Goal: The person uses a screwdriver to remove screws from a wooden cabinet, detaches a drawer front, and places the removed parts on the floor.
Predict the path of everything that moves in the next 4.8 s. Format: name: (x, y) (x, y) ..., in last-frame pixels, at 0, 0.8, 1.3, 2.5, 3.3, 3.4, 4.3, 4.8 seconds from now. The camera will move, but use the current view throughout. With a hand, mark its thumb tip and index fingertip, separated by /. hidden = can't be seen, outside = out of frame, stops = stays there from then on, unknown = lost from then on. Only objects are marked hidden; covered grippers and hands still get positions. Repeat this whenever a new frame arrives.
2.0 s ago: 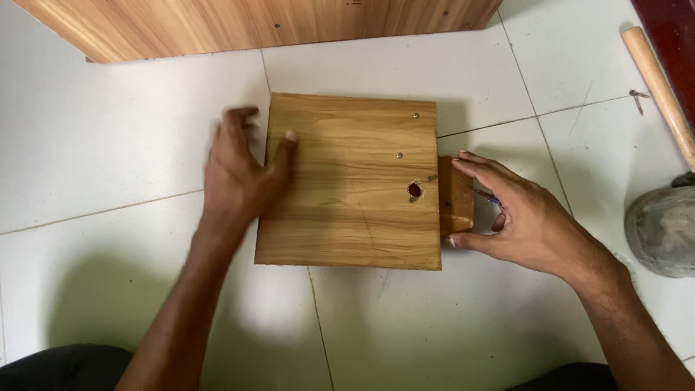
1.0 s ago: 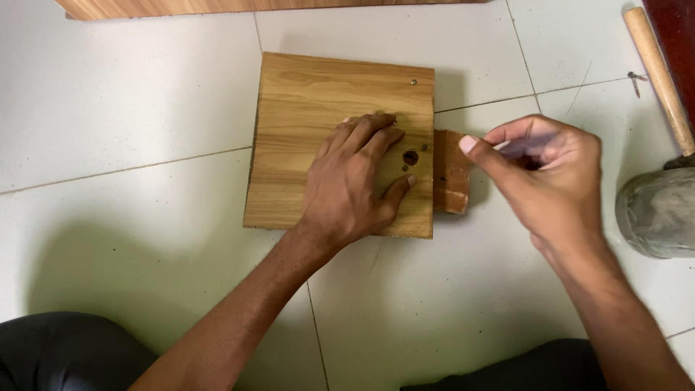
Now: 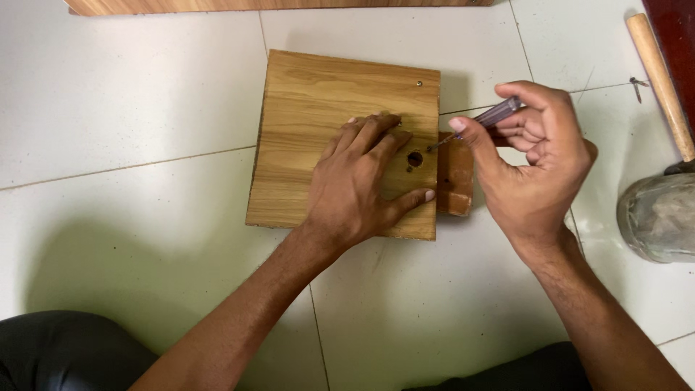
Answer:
purple-handled screwdriver: (480, 122) (460, 121) (467, 127) (454, 121) (459, 120) (460, 116) (464, 117) (481, 163)
dark metal screw: (431, 149) (429, 147) (432, 147) (430, 147) (431, 148) (431, 147) (433, 149) (530, 117)
right hand: (465, 115)/(500, 94) (459, 111)/(470, 97) (473, 124)/(470, 91) (449, 109)/(457, 94) (464, 104)/(472, 90) (467, 101)/(477, 81) (451, 115)/(471, 77) (439, 164)/(445, 144)

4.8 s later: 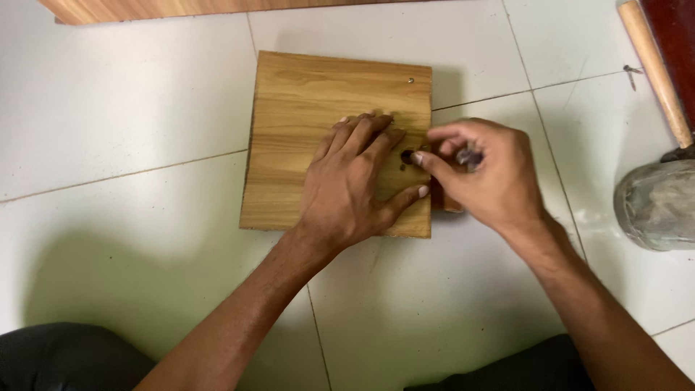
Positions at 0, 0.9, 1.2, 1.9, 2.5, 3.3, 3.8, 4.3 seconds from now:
purple-handled screwdriver: (469, 159) (669, 74) (652, 66) (534, 121) (447, 135) (414, 141) (422, 136) (429, 137)
dark metal screw: (516, 111) (620, 72) (611, 71) (617, 72) stops
left hand: (422, 195)/(391, 129) (412, 190)/(387, 132) (413, 190)/(388, 132) (407, 179)/(396, 138) (394, 181)/(396, 153) (389, 170)/(396, 149) (389, 167)/(397, 157) (397, 170)/(403, 155)
right hand: (427, 161)/(433, 141) (632, 81)/(641, 82) (624, 81)/(631, 78) (539, 105)/(517, 105) (447, 135)/(461, 110) (409, 145)/(417, 126) (415, 134)/(423, 119) (418, 126)/(430, 116)

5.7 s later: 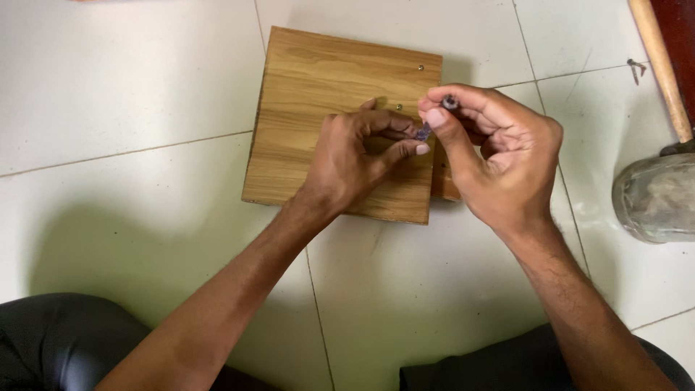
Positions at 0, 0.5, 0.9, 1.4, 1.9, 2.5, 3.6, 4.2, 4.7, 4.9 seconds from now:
purple-handled screwdriver: (435, 119) (433, 130) (412, 105) (441, 120) (440, 124) (422, 126) (420, 113) (428, 107) (478, 119) (475, 146)
dark metal screw: hidden hidden hidden (403, 154) (403, 150) hidden hidden hidden hidden (417, 137)
left hand: (415, 148)/(412, 136) (413, 155)/(402, 150) (412, 145)/(407, 145) (382, 119)/(400, 100) (372, 123)/(400, 110) (394, 143)/(413, 129) (410, 146)/(402, 134) (406, 151)/(404, 136) (406, 138)/(403, 126) (413, 127)/(404, 126)
right hand: (431, 116)/(432, 93) (420, 119)/(435, 92) (437, 108)/(452, 85) (440, 107)/(449, 90) (440, 118)/(455, 97) (417, 125)/(419, 102) (414, 108)/(423, 82) (425, 107)/(432, 67) (443, 118)/(443, 102) (412, 149)/(419, 123)

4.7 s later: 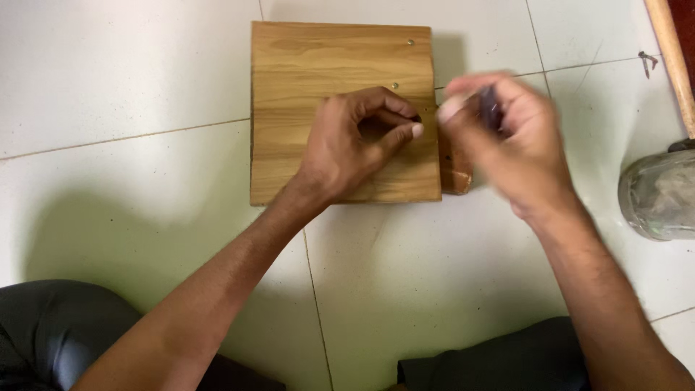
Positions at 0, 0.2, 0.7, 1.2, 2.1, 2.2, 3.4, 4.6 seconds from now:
square wooden panel with a hole: (344, 112) (351, 110) (358, 110) stops
purple-handled screwdriver: (489, 112) (485, 140) (602, 86) outside (680, 71) (680, 74) outside (473, 64)
dark metal screw: hidden (425, 129) (570, 87) (663, 60) (663, 53) hidden hidden hidden
left hand: (414, 131)/(411, 118) (421, 119)/(412, 118) (428, 133)/(419, 102) (429, 149)/(399, 70) (433, 151)/(403, 78) (434, 149)/(404, 78) (438, 148)/(404, 76) (422, 161)/(409, 69)
right hand: (453, 110)/(453, 94) (420, 141)/(427, 115) (547, 59)/(551, 57) (658, 65)/(666, 66) (647, 67)/(656, 65) (656, 61)/(663, 57) (665, 48)/(673, 46) (480, 61)/(484, 44)

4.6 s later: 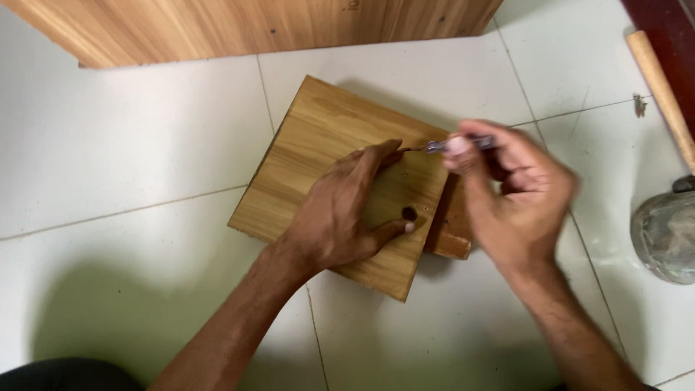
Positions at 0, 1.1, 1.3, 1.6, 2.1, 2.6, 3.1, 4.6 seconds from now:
square wooden panel with a hole: (347, 185) (359, 180) (356, 184) (354, 186) (349, 188) (331, 166) (336, 168) (329, 169)
reddish-brown block: (452, 219) (450, 212) (452, 213) (448, 225) (431, 249) (382, 258) stops
purple-handled screwdriver: (452, 146) (473, 194) (469, 198) (470, 211) (450, 225) (452, 219) (443, 167) (403, 187)
left hand: (413, 230)/(395, 146) (362, 195)/(285, 110) (357, 178)/(279, 119) (338, 156)/(285, 118) (339, 153)/(294, 91) (398, 230)/(378, 157) (378, 221)/(384, 161) (373, 229)/(399, 185)
right hand: (458, 144)/(460, 128) (438, 244)/(453, 151) (433, 260)/(448, 171) (420, 269)/(454, 183) (414, 299)/(443, 199) (431, 231)/(432, 221) (438, 160)/(432, 156) (398, 189)/(408, 179)

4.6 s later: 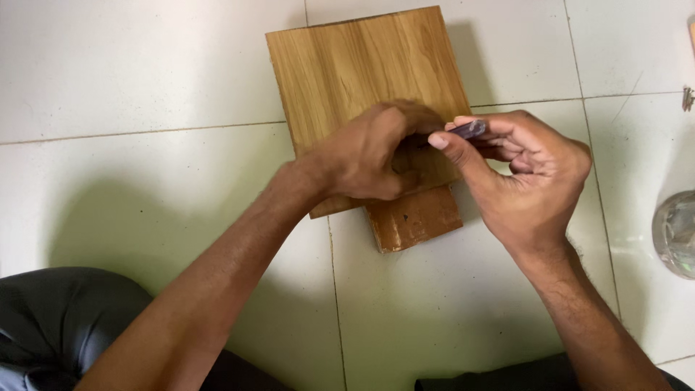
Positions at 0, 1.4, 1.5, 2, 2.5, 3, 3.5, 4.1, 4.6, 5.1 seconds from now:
purple-handled screwdriver: (452, 134) (455, 124) (452, 122) (458, 122) (464, 119) (515, 135) (508, 136) stops
left hand: (407, 181)/(439, 138) (433, 150)/(433, 126) (430, 152)/(437, 128) (432, 149)/(429, 124) (426, 146)/(442, 122) (418, 159)/(437, 127) (402, 144)/(438, 125) stops
right hand: (446, 135)/(458, 125) (460, 115)/(461, 96) (457, 114)/(453, 89) (457, 114)/(471, 96) (472, 118)/(478, 84) (537, 121)/(557, 99) (520, 132)/(543, 109) (515, 133)/(543, 118) (523, 133)/(550, 124) (521, 134)/(546, 126)

